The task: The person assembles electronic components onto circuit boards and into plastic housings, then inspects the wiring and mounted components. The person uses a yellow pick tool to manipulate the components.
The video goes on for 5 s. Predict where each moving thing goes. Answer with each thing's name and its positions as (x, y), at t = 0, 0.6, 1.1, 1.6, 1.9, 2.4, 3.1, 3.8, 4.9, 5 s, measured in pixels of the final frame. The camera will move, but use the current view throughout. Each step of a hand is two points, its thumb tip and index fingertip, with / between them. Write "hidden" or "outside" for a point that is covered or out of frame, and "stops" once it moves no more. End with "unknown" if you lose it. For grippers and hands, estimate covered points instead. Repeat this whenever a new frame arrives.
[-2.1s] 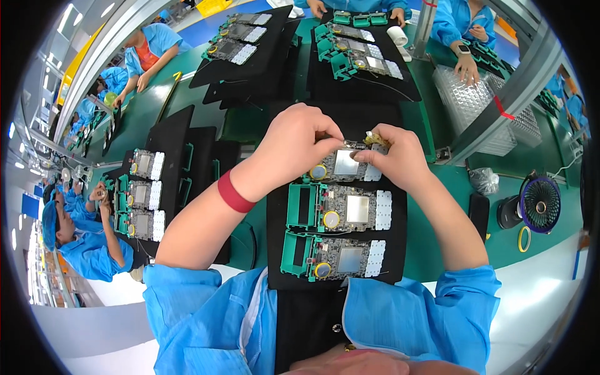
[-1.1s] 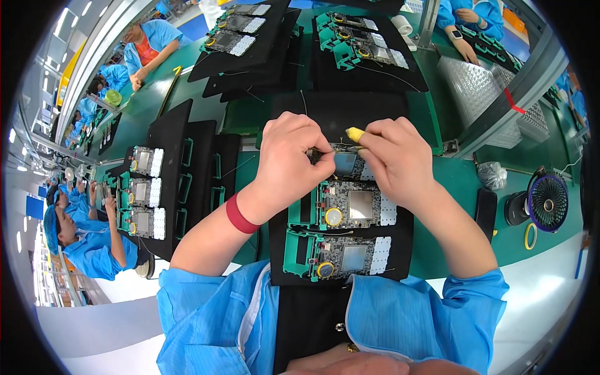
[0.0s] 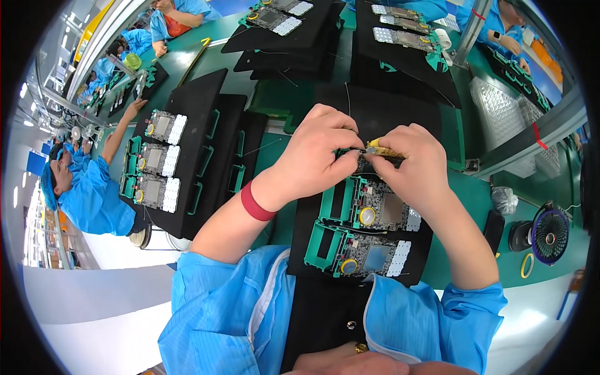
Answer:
yellow pick tool: (382, 152) (370, 145) (419, 209) (396, 196) (398, 197) (394, 196) (372, 196) hidden (368, 184) (366, 182)
circuit board in green housing: (364, 159) (364, 156) (373, 142) stops
circuit board in green housing: (371, 206) (371, 206) (375, 210) (364, 200) (367, 203) (367, 203) (367, 203) (360, 196) (353, 200) (352, 199)
left hand: (348, 155)/(355, 148) (350, 146)/(353, 141) (360, 180)/(363, 173) (342, 201)/(344, 198) (344, 201)/(345, 199) (344, 198)/(343, 199) (346, 198)/(345, 200) (330, 195)/(344, 171) (334, 192)/(340, 183) (334, 191)/(340, 183)
right hand: (372, 158)/(377, 150) (375, 148)/(374, 143) (399, 226)/(416, 197) (376, 212)/(396, 192) (376, 213)/(396, 194) (384, 208)/(394, 188) (382, 203)/(384, 192) (378, 194)/(383, 181) (358, 193)/(362, 182) (361, 195)/(366, 182)

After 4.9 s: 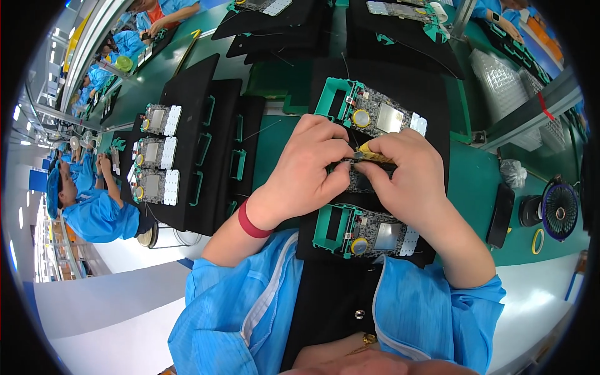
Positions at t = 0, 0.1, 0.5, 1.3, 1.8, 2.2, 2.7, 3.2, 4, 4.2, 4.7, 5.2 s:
yellow pick tool: (375, 157) (373, 155) (362, 160) (398, 204) (391, 207) (387, 210) (385, 207) (383, 207) (374, 214) (371, 217) (362, 225) (360, 217)
circuit board in green housing: (360, 174) (359, 174) (360, 174) (362, 154) stops
circuit board in green housing: (367, 232) (367, 232) (367, 232) (364, 218) (365, 218) (362, 220) (362, 218) (363, 217) (353, 218) (347, 227) stops
left hand: (340, 168)/(345, 158) (340, 167)/(345, 158) (340, 162)/(347, 154) (348, 214)/(350, 209) (345, 216)/(344, 214) (340, 218)/(340, 221) (335, 215)/(338, 218) (335, 215)/(337, 219) (329, 217)/(344, 197) (328, 227)/(339, 214) (325, 225)/(336, 214) (328, 219)/(336, 214)
right hand: (365, 168)/(369, 156) (369, 169)/(373, 155) (374, 164)/(368, 156) (383, 221)/(396, 204) (378, 223)/(390, 208) (378, 222)/(389, 209) (378, 220)/(389, 207) (378, 223)/(386, 206) (385, 212)/(380, 202) (362, 225)/(368, 211) (360, 222)/(359, 215) (360, 222)/(362, 211)

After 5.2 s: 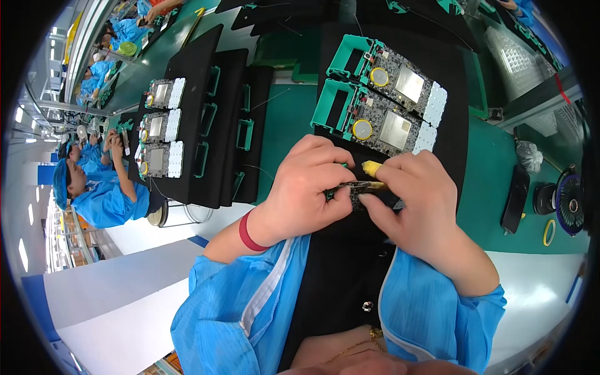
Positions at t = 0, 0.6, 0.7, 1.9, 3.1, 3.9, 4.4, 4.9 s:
yellow pick tool: (375, 186) hidden hidden (452, 140) (445, 85) (431, 102) (431, 99) (432, 92)
circuit board in green housing: (391, 76) (391, 76) (391, 76) (150, 78) (148, 155) stops
circuit board in green housing: (376, 122) (376, 122) (376, 122) (181, 95) (162, 115) stops
circuit board in green housing: (359, 193) (377, 203) (381, 202) (263, 116) (179, 63) stops
black foam tray: (384, 135) (384, 135) (384, 135) (230, 102) (170, 114) stops
circuit board in green housing: hidden hidden hidden (399, 79) (392, 81) (396, 98) stops
left hand: (340, 187)/(349, 181) (349, 198)/(357, 173) (341, 195)/(349, 167) (162, 178)/(164, 139) (352, 54)/(359, 40) (381, 87)/(378, 80) stops
right hand: (375, 191)/(377, 178) (404, 194)/(405, 172) (415, 190)/(421, 164) (456, 77)/(421, 84) (428, 94)/(441, 72) (414, 109)/(426, 88) (414, 110)/(427, 88) (418, 103)/(427, 77)

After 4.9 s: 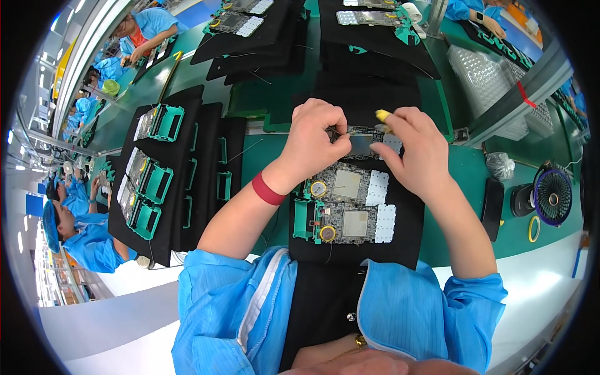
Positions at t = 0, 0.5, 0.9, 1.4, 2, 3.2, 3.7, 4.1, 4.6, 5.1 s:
yellow pick tool: (394, 133) (394, 126) (372, 112) (369, 120) (371, 127) hidden (384, 189) (380, 179) (399, 175) (394, 175)
circuit board in green housing: (358, 142) (356, 142) (356, 141) (354, 141) (354, 143) (356, 143) (364, 124) stops
circuit board in green housing: (341, 184) (341, 184) (341, 184) (341, 184) (341, 184) (341, 184) (352, 187) (360, 187) (357, 182) (354, 181)
left hand: (343, 137)/(339, 135) (340, 137)/(340, 127) (336, 120)/(348, 115) (341, 133)/(347, 125) (342, 127)/(347, 126) (342, 133)/(348, 128) (310, 161)/(310, 153) (317, 165)/(319, 160) (340, 178)/(337, 175) (335, 177)/(328, 176)
right hand: (380, 147)/(387, 122) (367, 131)/(367, 126) (361, 122)/(368, 114) (359, 130)/(365, 122) (366, 131)/(367, 124) (364, 127)/(362, 124) (367, 194)/(379, 172) (367, 190)/(381, 164) (382, 183)/(394, 160) (380, 184)/(392, 161)

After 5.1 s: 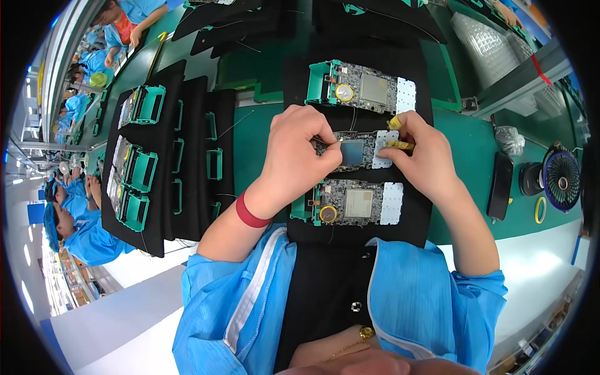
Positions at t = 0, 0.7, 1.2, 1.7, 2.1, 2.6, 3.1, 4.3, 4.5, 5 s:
yellow pick tool: (398, 144) (394, 138) (391, 134) (391, 135) (344, 141) (343, 139) (368, 141) (396, 193) (393, 200) (391, 202)
circuit board in green housing: (352, 151) (350, 153) (348, 154) (343, 155) (337, 159) (337, 159) (332, 158) (344, 139) stops
circuit board in green housing: (347, 202) (347, 202) (347, 202) (347, 202) (347, 202) (347, 202) (347, 202) (357, 214) stops
left hand: (332, 147)/(323, 146) (331, 149)/(325, 147) (330, 152)/(323, 149) (320, 153)/(321, 134) (320, 154)/(327, 138) (317, 151)/(325, 143) (320, 151)/(323, 143) (337, 210)/(337, 207) (335, 213)/(337, 215) (334, 214)/(337, 218)
right hand: (383, 154)/(395, 129) (367, 143)/(366, 136) (361, 143)/(359, 134) (359, 144)/(356, 136) (343, 149)/(347, 137) (340, 148)/(345, 138) (340, 147)/(338, 142) (384, 212)/(395, 189) (384, 215)/(394, 194) (383, 215)/(393, 195)

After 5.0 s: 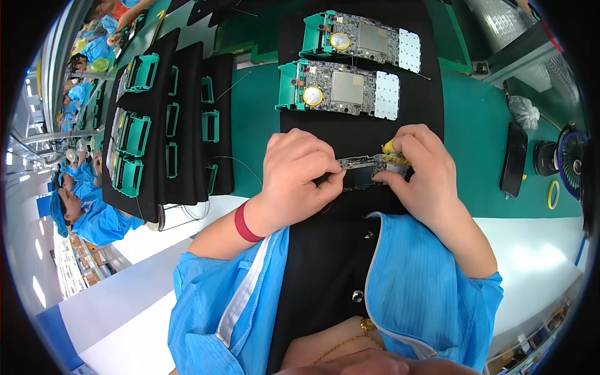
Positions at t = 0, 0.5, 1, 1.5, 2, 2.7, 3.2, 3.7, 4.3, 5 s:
yellow pick tool: (394, 159) (371, 162) (396, 158) (355, 165) (350, 168) (387, 158) hidden hidden (172, 159) (482, 110)
circuit board in green housing: (362, 39) (362, 39) (362, 39) (362, 39) (362, 39) (362, 39) (362, 39) outside (145, 88) (138, 85)
circuit board in green housing: (338, 89) (338, 89) (338, 89) (338, 89) (338, 89) (338, 89) (338, 89) (215, 39) (132, 126) (130, 126)
circuit board in green housing: (357, 172) (354, 172) (351, 174) (336, 173) (336, 177) (336, 181) (369, 144) (268, 113) (131, 166) (132, 165)
black foam tray: (359, 108) (359, 108) (359, 108) (359, 108) (359, 108) (359, 108) (363, 106) (267, 88) (155, 131) (148, 132)
left hand: (331, 171)/(332, 174) (329, 171)/(330, 174) (328, 173)/(328, 176) (319, 181)/(331, 158) (318, 175)/(328, 167) (323, 170)/(328, 159) (304, 141)/(289, 110) (167, 173)/(163, 125) (117, 195)/(110, 190) (177, 216)/(181, 214)
right hand: (386, 175)/(395, 151) (381, 175)/(379, 153) (369, 170)/(363, 160) (357, 172)/(356, 158) (352, 171)/(354, 164) (358, 170)/(347, 164) (441, 133)/(446, 108) (371, 47)/(343, 17) (165, 179)/(173, 169) (468, 111)/(467, 104)

